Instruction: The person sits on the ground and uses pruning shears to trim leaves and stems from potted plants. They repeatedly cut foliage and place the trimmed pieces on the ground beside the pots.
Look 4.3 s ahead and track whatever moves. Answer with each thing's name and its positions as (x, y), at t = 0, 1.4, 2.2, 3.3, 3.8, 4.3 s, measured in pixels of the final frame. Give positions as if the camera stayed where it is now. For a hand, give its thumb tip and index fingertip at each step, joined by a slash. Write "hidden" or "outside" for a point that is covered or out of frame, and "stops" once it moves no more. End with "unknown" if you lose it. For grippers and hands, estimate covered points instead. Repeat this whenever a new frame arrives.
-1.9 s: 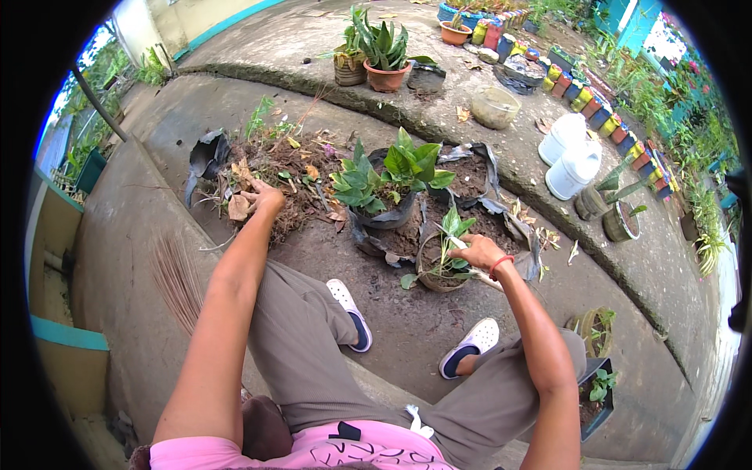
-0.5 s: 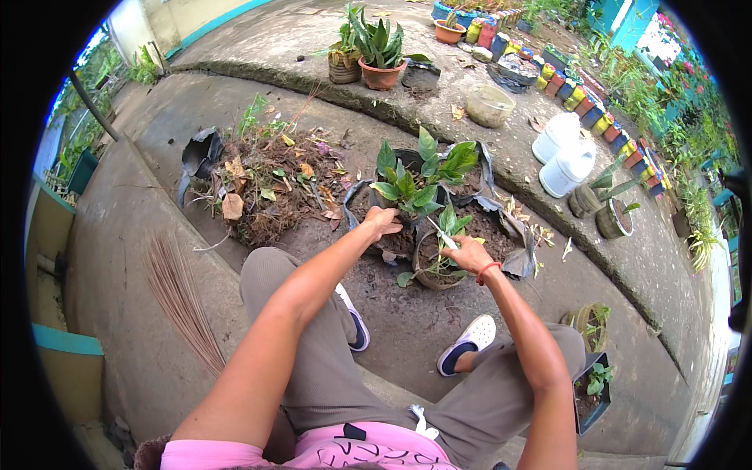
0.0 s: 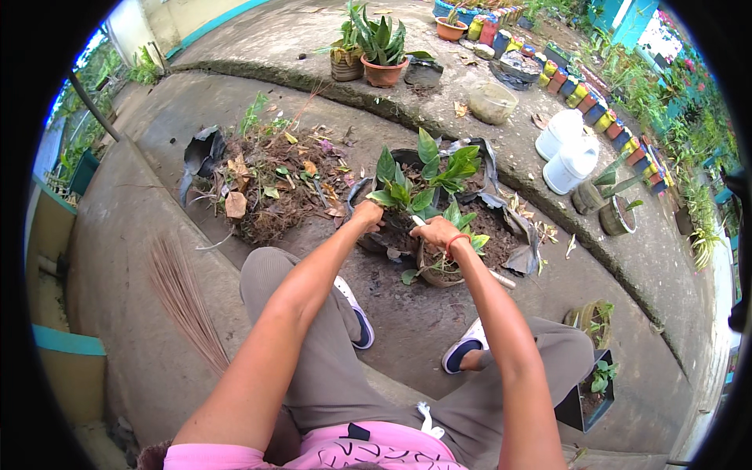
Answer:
white-handled pruning shears: (419, 222) (399, 241) (405, 240) (413, 243) stops
left hand: (384, 204)/(379, 215) (384, 204)/(384, 197) (382, 206)/(378, 199) (293, 112)/(295, 97) unknown
right hand: (414, 234)/(425, 234) (395, 217)/(393, 235) (397, 218)/(400, 235) (394, 229)/(406, 239) stops

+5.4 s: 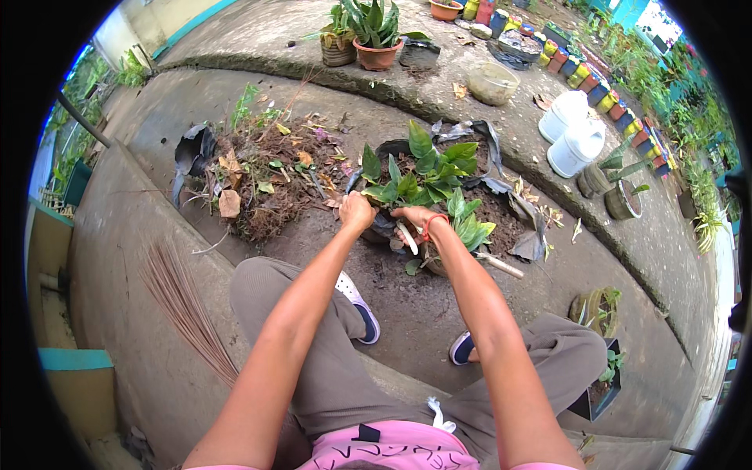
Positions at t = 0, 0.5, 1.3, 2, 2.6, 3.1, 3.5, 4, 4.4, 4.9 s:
white-handled pruning shears: (407, 236) (421, 238) (415, 239) (419, 229) (425, 237) (409, 170) (391, 209) stops
left hand: (377, 209)/(358, 199) (369, 202)/(357, 199) (363, 192)/(359, 191) (367, 189)/(363, 185) (280, 148)/(273, 149) (382, 171)/(384, 162) (358, 180)/(371, 182) (386, 176)/(385, 163) (315, 116)/(306, 101) (382, 182)/(381, 175)
right hand: (392, 214)/(397, 228) (398, 223)/(411, 236) (396, 223)/(408, 235) (393, 218)/(407, 222) (402, 232)/(417, 239) (409, 182)/(425, 183) (399, 216)/(407, 207) (400, 221)/(412, 211) stops

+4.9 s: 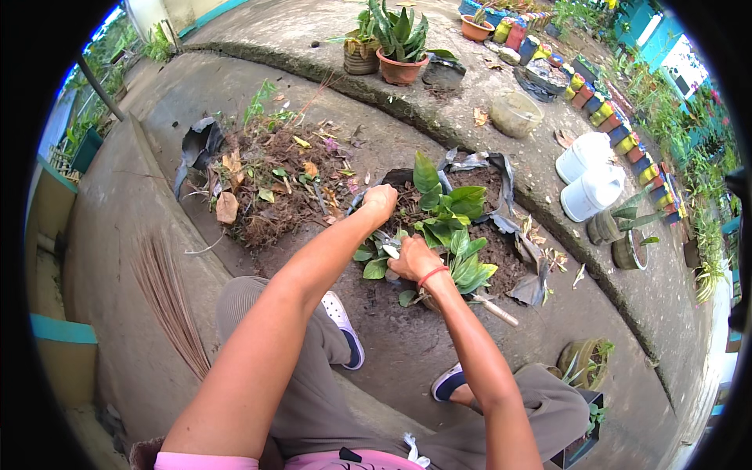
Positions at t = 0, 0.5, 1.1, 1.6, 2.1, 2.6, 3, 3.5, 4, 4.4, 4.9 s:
white-handled pruning shears: (391, 248) (414, 241) (408, 216) (410, 213) (449, 228) (449, 233) (445, 238) (453, 269) (457, 268) hidden hidden
left hand: (386, 211)/(386, 204) (384, 186)/(380, 180) (401, 183)/(405, 173) (411, 174)/(410, 168) (391, 164)/(399, 162) (409, 207)/(420, 212) (411, 187)/(419, 182) (275, 129)/(271, 127) (370, 201)/(353, 209) (380, 210)/(364, 212) (365, 214)/(357, 213)
right hand: (395, 260)/(407, 249) (410, 255)/(426, 239) (404, 223)/(420, 223) (408, 220)/(420, 223) (445, 214)/(444, 225) (441, 223)/(441, 233) (438, 225)/(437, 237) (438, 266)/(445, 276) (449, 266)/(445, 268) (429, 222)/(442, 225) (427, 231)/(439, 225)

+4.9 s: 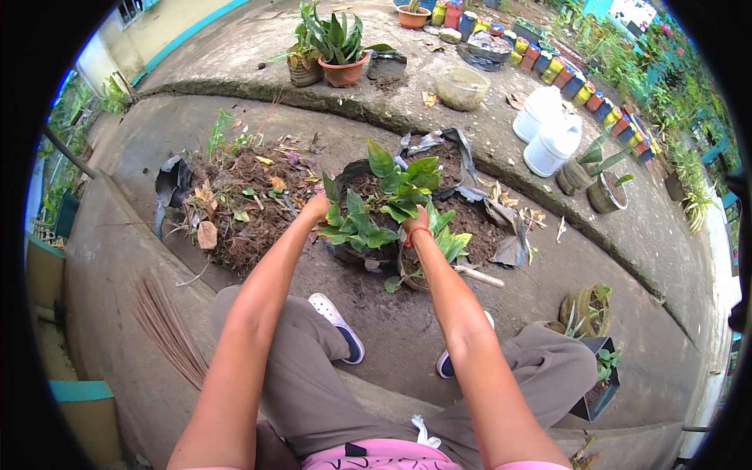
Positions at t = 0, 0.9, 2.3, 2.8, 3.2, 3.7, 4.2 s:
white-handled pruning shears: hidden (414, 204) (489, 241) (392, 272) (356, 250) (358, 249) (372, 255)
black pot with broad-leaved green plant: (369, 206) (368, 195) (348, 198) stops
left hand: (335, 213)/(328, 214) (326, 183)/(324, 188) (353, 142)/(348, 137) (335, 260)/(334, 260) (330, 210)/(326, 202) (325, 218)/(323, 220) (325, 218)/(316, 212)
right hand: (397, 216)/(408, 208) (408, 191)/(410, 186) (487, 232)/(473, 232) (390, 287)/(389, 275) (371, 253)/(359, 230) (369, 253)/(365, 237) (381, 259)/(371, 233)

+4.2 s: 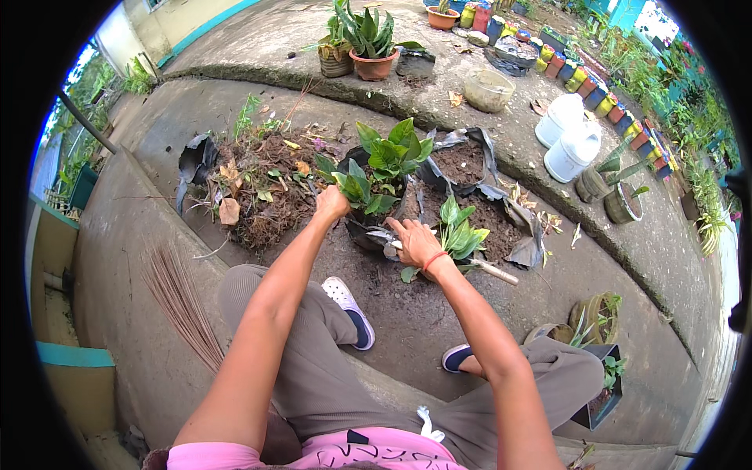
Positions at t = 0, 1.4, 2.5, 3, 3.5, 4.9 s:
white-handled pruning shears: (392, 241) (432, 228) (420, 291) (430, 307) stops
left hand: (348, 203)/(340, 197) (372, 167)/(374, 160) (381, 218)/(382, 215) (383, 213)/(383, 210) (296, 179)/(296, 171) (304, 205)/(300, 206)
right hand: (401, 246)/(393, 220) (415, 227)/(417, 233) (413, 309)/(429, 290) (428, 319)/(439, 294) (493, 289)/(493, 289) (380, 245)/(368, 227)

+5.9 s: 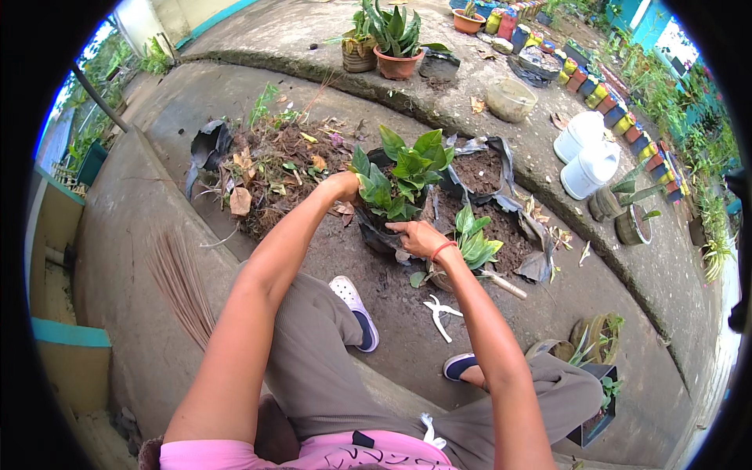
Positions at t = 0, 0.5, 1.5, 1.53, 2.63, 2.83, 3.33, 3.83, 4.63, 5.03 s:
left hand: (354, 200)/(359, 191) (355, 148)/(352, 143) (376, 196)/(372, 193) (377, 196)/(373, 194) (366, 194)/(362, 189) (367, 193)/(366, 190) (365, 195)/(362, 193) (365, 198)/(360, 192) (357, 125)/(345, 122) (489, 198)/(482, 185)
right hand: (406, 238)/(392, 228) (410, 200)/(414, 187) (401, 216)/(401, 211) (401, 216)/(402, 213) (364, 231)/(359, 221) (386, 209)/(381, 197) (392, 214)/(384, 199) (389, 224)/(379, 212) (454, 247)/(455, 246) (506, 270)/(509, 266)

